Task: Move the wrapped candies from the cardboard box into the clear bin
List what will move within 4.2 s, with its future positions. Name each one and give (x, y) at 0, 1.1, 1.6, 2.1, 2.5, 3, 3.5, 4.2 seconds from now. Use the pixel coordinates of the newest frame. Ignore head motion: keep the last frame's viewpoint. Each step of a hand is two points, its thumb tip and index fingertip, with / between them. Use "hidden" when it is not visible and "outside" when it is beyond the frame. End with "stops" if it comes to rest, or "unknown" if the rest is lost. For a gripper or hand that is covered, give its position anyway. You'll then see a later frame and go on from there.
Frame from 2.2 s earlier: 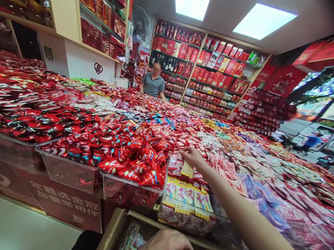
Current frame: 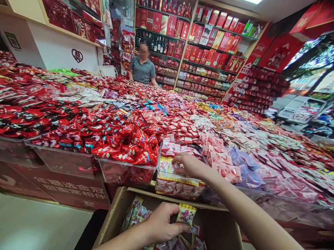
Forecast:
yellow wrapped candy: (178, 167) (184, 168) (185, 167) (185, 167) (185, 167) hidden hidden hidden
yellow wrapped candy: hidden hidden (186, 219) (185, 211) (184, 205) (190, 183) (176, 191) (167, 162)
right hand: (176, 172)/(173, 166) (184, 175)/(176, 163) (185, 175)/(180, 163) (193, 184)/(189, 177) (194, 214)/(197, 205) (196, 190)/(197, 189) (186, 203)/(187, 203) (167, 162)/(170, 162)

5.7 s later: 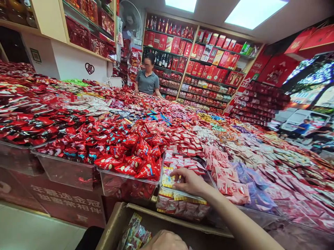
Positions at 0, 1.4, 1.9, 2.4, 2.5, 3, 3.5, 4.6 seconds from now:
pink and white wrapped candy: hidden hidden hidden hidden hidden (190, 245) (189, 237) hidden
yellow wrapped candy: hidden hidden hidden hidden hidden outside outside (177, 246)
right hand: (174, 187)/(171, 177) (180, 221)/(174, 218) (182, 249)/(178, 241) outside outside (188, 246)/(189, 242) (201, 243)/(199, 243) (193, 173)/(189, 164)

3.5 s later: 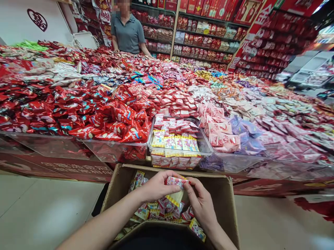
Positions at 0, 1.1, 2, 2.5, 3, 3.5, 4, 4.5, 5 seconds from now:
pink and white wrapped candy: (176, 183) hidden (163, 114) (161, 114) (157, 121) (156, 120) (156, 120) (156, 120) hidden
yellow wrapped candy: (175, 197) (163, 191) (156, 185) (157, 186) (158, 188) (160, 190) (161, 181) (164, 185) (171, 185)
pink and white wrapped candy: hidden hidden (162, 171) (164, 171) (165, 172) (167, 170) (170, 174) (174, 180) (177, 119)
left hand: (182, 190)/(183, 181) (167, 173)/(174, 176) (162, 169)/(171, 177) (165, 171)/(174, 180) (167, 174)/(177, 182) (168, 174)/(175, 171) (174, 181)/(178, 178) (178, 189)/(178, 187) (173, 187)/(177, 182)
right hand: (187, 185)/(186, 185) (178, 131)/(174, 123) (166, 120)/(169, 122) (167, 116)/(168, 117) (159, 125)/(156, 120) (181, 158)/(178, 153) (178, 185)/(175, 172) (182, 189)/(184, 186) (180, 119)/(179, 119)

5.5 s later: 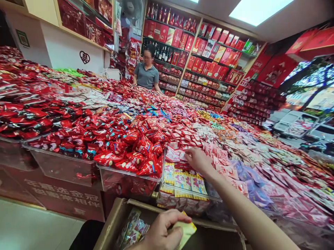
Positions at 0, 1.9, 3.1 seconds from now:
yellow wrapped candy: (184, 231) (195, 239) (203, 183)
pink and white wrapped candy: (184, 157) (191, 159) hidden
left hand: (183, 228)/(191, 220) (198, 249)/(194, 223) (189, 243)/(193, 240)

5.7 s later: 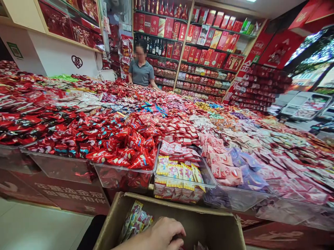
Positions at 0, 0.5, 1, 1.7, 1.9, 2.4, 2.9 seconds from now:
white wrapped candy with red edges: hidden hidden hidden (188, 216) (191, 214) (178, 216) hidden
left hand: (180, 244)/(186, 238) outside/(169, 245) unknown

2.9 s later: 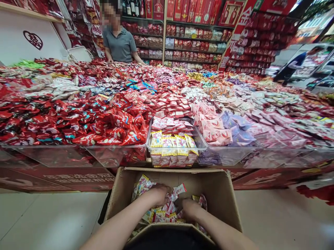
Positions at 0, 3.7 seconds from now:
right hand: (185, 215)/(181, 209) (175, 125)/(175, 127)

